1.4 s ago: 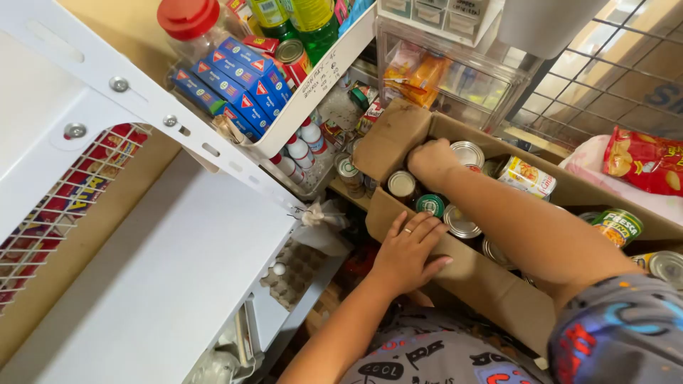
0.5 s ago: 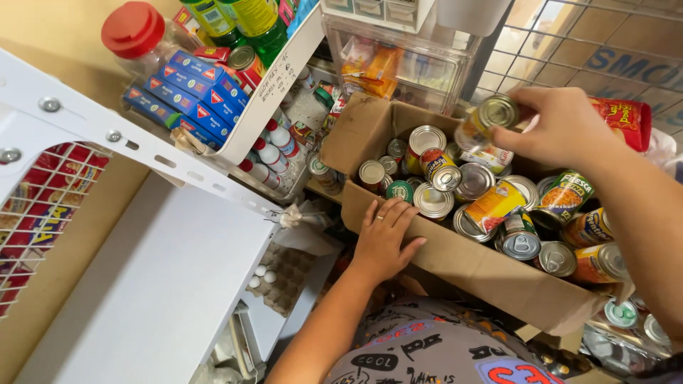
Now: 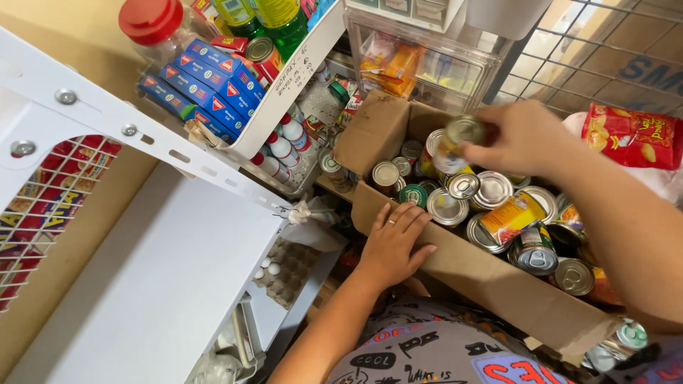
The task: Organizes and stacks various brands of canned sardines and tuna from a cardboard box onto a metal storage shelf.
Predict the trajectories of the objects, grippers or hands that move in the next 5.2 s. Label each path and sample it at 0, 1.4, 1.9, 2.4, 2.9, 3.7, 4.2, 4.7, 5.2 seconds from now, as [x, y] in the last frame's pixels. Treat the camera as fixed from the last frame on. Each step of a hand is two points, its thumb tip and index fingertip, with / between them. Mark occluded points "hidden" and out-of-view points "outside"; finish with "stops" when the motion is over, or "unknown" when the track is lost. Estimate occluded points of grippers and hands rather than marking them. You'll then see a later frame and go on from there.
small orange and yellow can: [459, 181] [461, 205] [456, 199] stops
large red, yellow and white can: [433, 153] [433, 153] [429, 154] [413, 150] [420, 158] stops
right hand: [465, 153]/[475, 131] [469, 218]/[432, 190] [453, 156]/[423, 134] [421, 166]/[416, 134] [439, 174]/[445, 166] [429, 182]/[439, 169] [428, 180]/[436, 169] [442, 175]/[435, 160] [488, 173]/[479, 137]

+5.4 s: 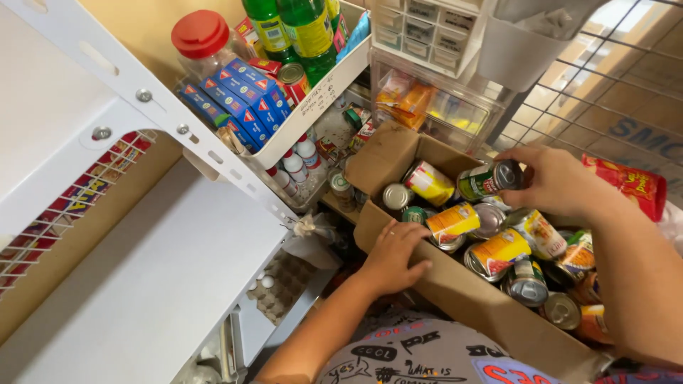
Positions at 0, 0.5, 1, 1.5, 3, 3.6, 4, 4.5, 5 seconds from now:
green Young's Town sardine can: [490, 179] [402, 250] [319, 289] [242, 340] outside hidden hidden outside outside
left hand: [427, 265]/[427, 232] [375, 236]/[417, 249] [299, 294]/[328, 276] [256, 349]/[251, 314] outside outside outside outside outside
right hand: [502, 200]/[499, 164] [431, 252]/[404, 215] [352, 249]/[339, 224] [277, 311]/[267, 275] outside outside outside outside outside

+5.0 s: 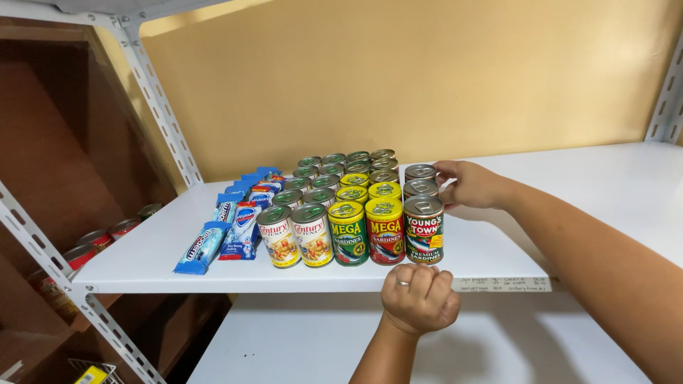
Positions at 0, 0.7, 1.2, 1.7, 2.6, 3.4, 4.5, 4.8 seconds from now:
left hand: [449, 284]/[445, 273] [450, 282]/[445, 270] [453, 279]/[446, 268] [457, 280]/[450, 267] [526, 306]/[502, 272] outside outside outside
right hand: [441, 198]/[426, 175] [442, 197]/[423, 183] [459, 151]/[447, 163] [448, 165]/[415, 182] [623, 270]/[619, 230] outside outside outside

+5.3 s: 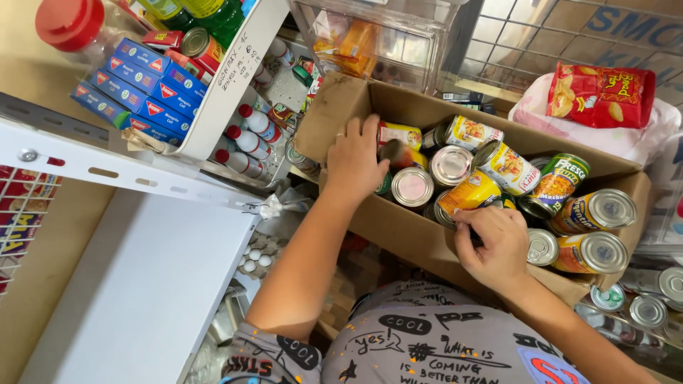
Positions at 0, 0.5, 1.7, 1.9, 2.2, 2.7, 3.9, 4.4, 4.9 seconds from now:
green and orange Mega can: [382, 182] hidden [426, 217] [413, 208] [389, 211] [334, 235] [207, 350] outside outside
left hand: [385, 163]/[373, 118] [385, 193]/[376, 170] [394, 216]/[420, 155] [377, 197]/[392, 162] [351, 210]/[365, 180] [292, 237]/[306, 214] [170, 376]/[181, 347] outside outside
right hand: [462, 224]/[458, 219] [459, 226]/[454, 222] [463, 227]/[429, 220] [446, 238]/[415, 214] [417, 237]/[401, 214] [352, 263]/[340, 240] [214, 380]/[208, 366] outside outside

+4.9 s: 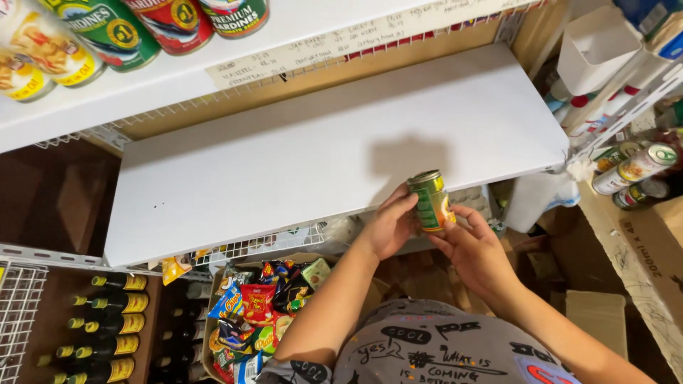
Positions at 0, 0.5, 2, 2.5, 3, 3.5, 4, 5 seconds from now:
green and orange Mega can: [431, 201] [407, 203] outside outside outside outside outside outside
left hand: [413, 195]/[427, 180] [383, 182]/[417, 188] [235, 23]/[221, 15] [271, 78]/[256, 77] [268, 79]/[250, 75] [269, 80]/[253, 76] [268, 75]/[251, 73] [271, 76]/[256, 80]
right hand: [454, 222]/[447, 209] [433, 230]/[429, 213] outside outside outside outside outside outside

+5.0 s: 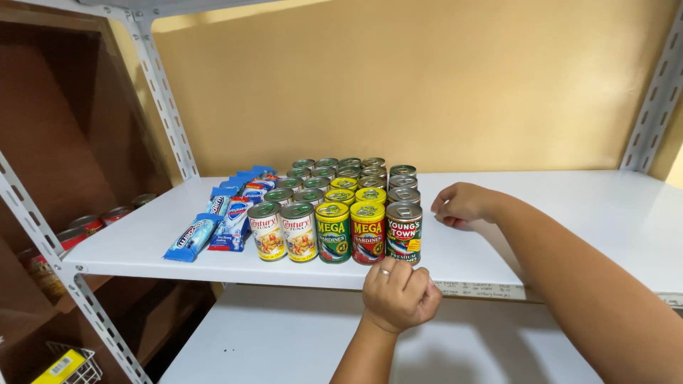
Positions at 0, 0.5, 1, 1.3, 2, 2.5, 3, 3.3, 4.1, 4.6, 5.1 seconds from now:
left hand: [427, 277]/[420, 277] [401, 280]/[400, 279] outside outside outside outside outside outside outside outside outside
right hand: [440, 212]/[434, 213] [529, 311]/[514, 290] outside outside outside outside outside outside outside outside outside

